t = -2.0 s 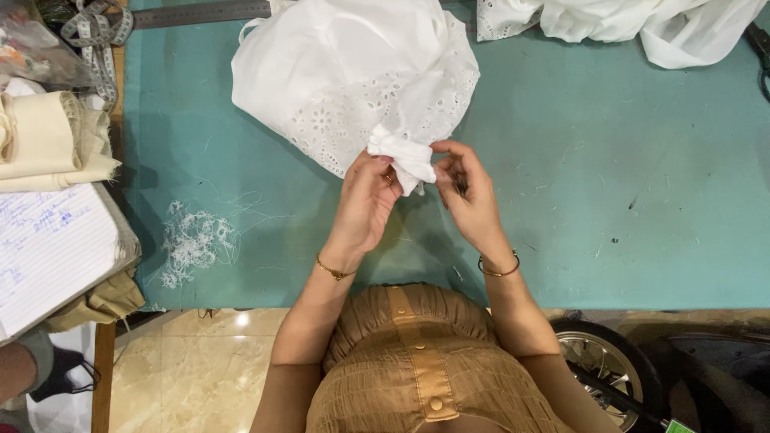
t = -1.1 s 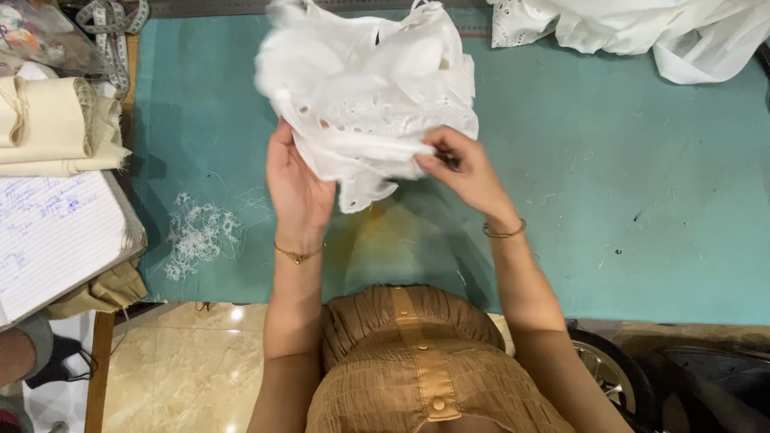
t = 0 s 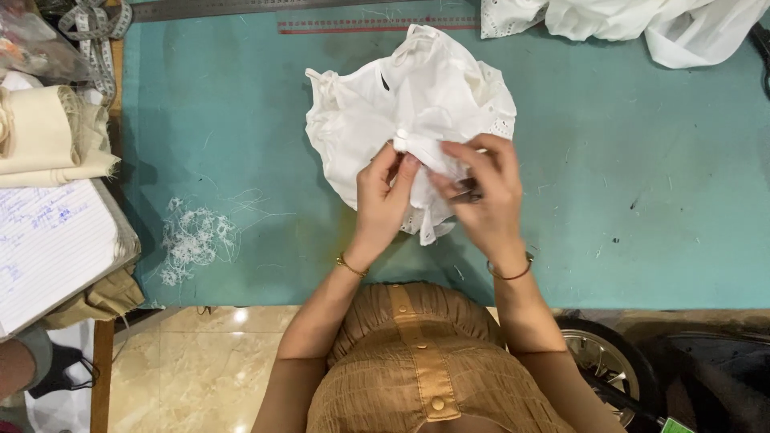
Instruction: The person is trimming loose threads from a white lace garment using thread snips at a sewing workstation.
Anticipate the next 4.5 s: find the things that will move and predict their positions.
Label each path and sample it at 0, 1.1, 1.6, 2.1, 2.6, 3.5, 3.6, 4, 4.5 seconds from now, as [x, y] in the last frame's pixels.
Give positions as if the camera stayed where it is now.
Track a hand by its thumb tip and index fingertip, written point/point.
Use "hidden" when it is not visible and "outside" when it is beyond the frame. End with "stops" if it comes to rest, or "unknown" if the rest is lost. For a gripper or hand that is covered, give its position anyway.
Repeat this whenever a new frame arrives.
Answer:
metal thread snips: [467, 189] [477, 175] [481, 163] [512, 189] [448, 173] [449, 168] [450, 168] stops
left hand: [414, 156]/[418, 148] [434, 171]/[432, 162] [437, 170]/[434, 163] [425, 165]/[427, 158] [426, 165]/[425, 154] [428, 167]/[427, 160] stops
right hand: [437, 174]/[450, 146] [445, 160]/[447, 155] [457, 155]/[451, 155] [484, 175]/[504, 149] [450, 185]/[443, 149] [452, 178]/[448, 152] [452, 177]/[449, 153] [454, 179]/[450, 158] [454, 179]/[451, 160]

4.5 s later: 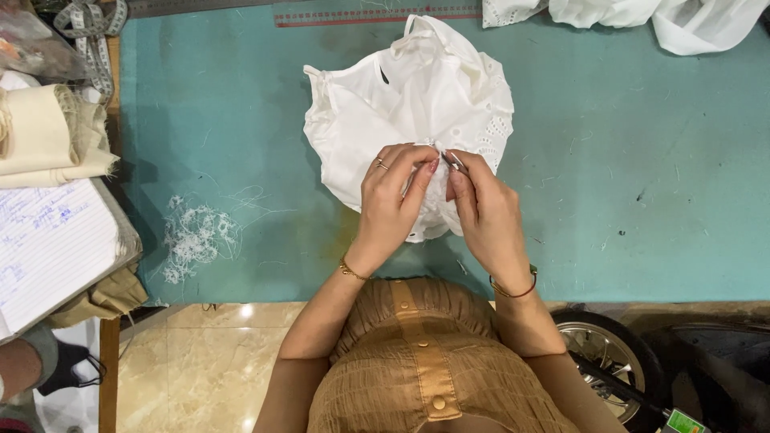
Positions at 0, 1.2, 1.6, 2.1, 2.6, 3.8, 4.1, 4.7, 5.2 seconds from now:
white eyelet lace garment: [410, 120] [411, 119] [410, 121] [413, 122] [413, 123] [413, 124] [412, 127] [410, 133] [420, 133]
metal thread snips: [455, 164] [452, 178] [502, 186] [484, 167] [494, 183] [465, 184] [453, 191] [448, 193] [450, 198]
left hand: [431, 165]/[431, 154] [427, 165]/[433, 150] [433, 178]/[438, 167] [433, 177]/[437, 170] [430, 181]/[441, 171] [428, 207]/[417, 177] [417, 199]/[419, 189] [324, 84]/[327, 96] [341, 97]/[372, 98]
right hand: [454, 172]/[450, 154] [443, 186]/[437, 158] [471, 179]/[468, 155] [453, 173]/[457, 168] [454, 188]/[450, 164] [457, 190]/[444, 168] [445, 201]/[441, 182] [439, 201]/[434, 186] [444, 207]/[437, 187]

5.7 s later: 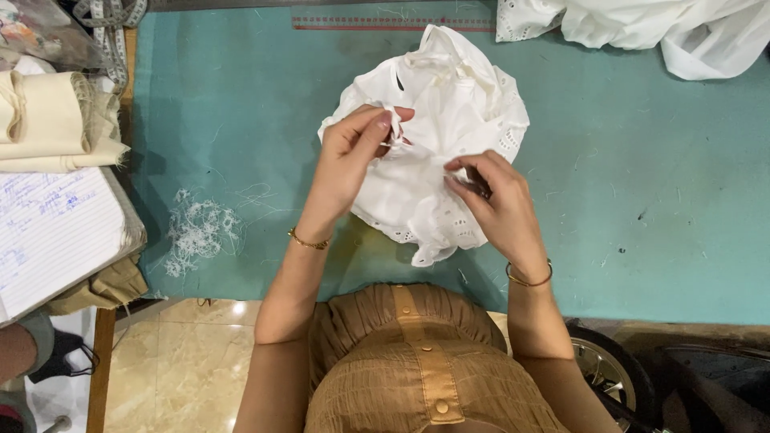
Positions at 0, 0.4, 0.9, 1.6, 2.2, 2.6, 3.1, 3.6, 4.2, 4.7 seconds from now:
white eyelet lace garment: [428, 140] [431, 131] [429, 134] [424, 132] [425, 134] [416, 103] [395, 73] [386, 83] [392, 74] [386, 71]
metal thread snips: [474, 183] [459, 154] [466, 150] [432, 167] [474, 175] [509, 172] [470, 168] [456, 187] [455, 190] [447, 188]
left hand: [385, 118]/[409, 117] [411, 137]/[430, 118] [411, 146]/[429, 113] [407, 188]/[400, 173] [421, 225]/[418, 206] [382, 106]/[392, 89] [391, 140]/[365, 108] [408, 171]/[410, 185] [419, 167]/[420, 175] [422, 171]/[424, 169]
right hand: [448, 183]/[451, 165] [430, 146]/[428, 134] [438, 140]/[434, 131] [420, 177]/[411, 144] [454, 184]/[463, 167] [480, 165]/[485, 155] [462, 161]/[461, 147] [439, 179]/[432, 163] [429, 186]/[440, 170] [430, 187]/[436, 169]

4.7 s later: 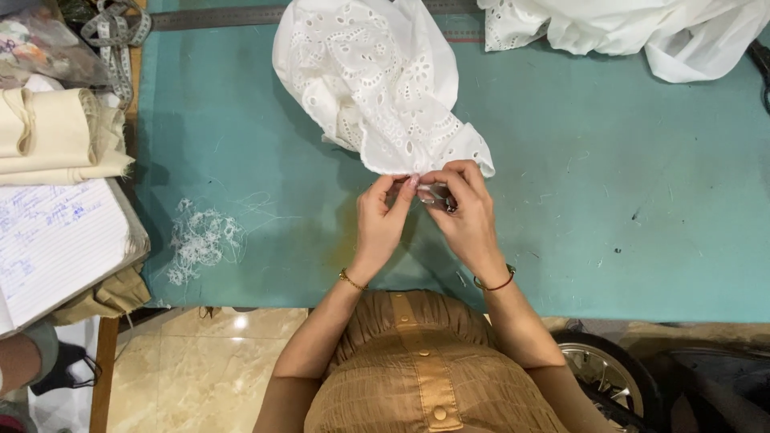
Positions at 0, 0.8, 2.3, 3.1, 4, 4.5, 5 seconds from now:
white eyelet lace garment: [375, 87] [371, 96] [356, 118] [373, 126] [365, 130] stops
metal thread snips: [438, 197] [432, 203] [436, 143] [491, 82] [463, 159] [454, 174] [434, 188]
left hand: [413, 182]/[415, 180] [401, 182]/[397, 186] [419, 272]/[402, 280] [376, 285]/[367, 296] [418, 166]/[401, 151] [415, 182]/[408, 180] [370, 161]/[368, 161]
right hand: [421, 197]/[427, 180] [417, 204]/[421, 191] [417, 135]/[422, 130] [473, 65]/[477, 68] [437, 150]/[440, 144] [439, 156]/[440, 147] [401, 193]/[430, 157]

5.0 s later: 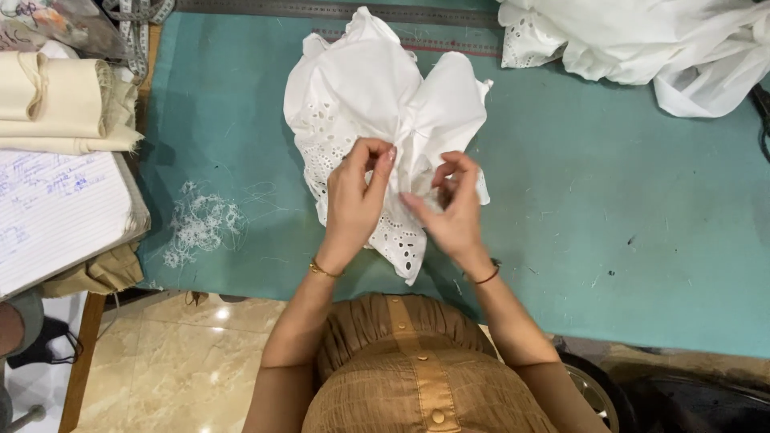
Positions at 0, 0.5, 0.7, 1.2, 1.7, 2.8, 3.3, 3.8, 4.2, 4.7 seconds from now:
white eyelet lace garment: [385, 130] [425, 156] [507, 153] [476, 168] [477, 165] [462, 125] [426, 143] [402, 143] [397, 146] [387, 171]
metal thread snips: [446, 190] [554, 148] [531, 154] [479, 168] [498, 191] [601, 225] [421, 236] [436, 160] [453, 123] [547, 89]
left hand: [389, 156]/[386, 156] [439, 181]/[470, 184] [488, 236]/[511, 205] [386, 152]/[392, 129] [388, 150]/[377, 141] unknown
right hand: [413, 192]/[446, 158] [602, 95]/[595, 91] [674, 27]/outside [453, 168]/[457, 157] [477, 181]/[481, 174] [565, 190]/[574, 199] [409, 241]/[388, 217] [435, 159]/[423, 132] [442, 127]/[434, 113] [505, 81]/[508, 87]

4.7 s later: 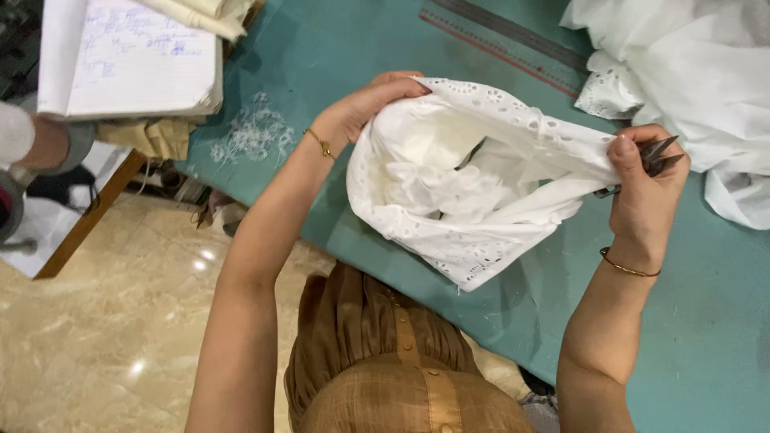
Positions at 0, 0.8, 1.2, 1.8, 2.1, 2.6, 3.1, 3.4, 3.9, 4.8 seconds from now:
white eyelet lace garment: [463, 178] [504, 182] [502, 187] [497, 194] [504, 192] [508, 196] [506, 195] [507, 196] [507, 196] [500, 193]
metal thread snips: [650, 161] [620, 167] [631, 169] [606, 191] [615, 195] [566, 204] [562, 193] [561, 194] [558, 192] [574, 215]
left hand: [422, 87]/[429, 93] [560, 142]/[562, 127] [522, 142]/[517, 137] [522, 163]/[525, 159] [531, 168]/[537, 170] [536, 166]/[538, 173] [541, 170]/[540, 174] [541, 174]/[541, 177] [542, 174]/[542, 181] [534, 197]/[536, 185]
right hand: [612, 139]/[611, 145] [609, 141]/[595, 143] [601, 152]/[605, 140] [580, 174]/[589, 165] [605, 181]/[606, 169] [552, 215]/[581, 196] [553, 203]/[573, 198] [554, 204]/[573, 199] [555, 202]/[571, 201] [544, 206]/[552, 189]

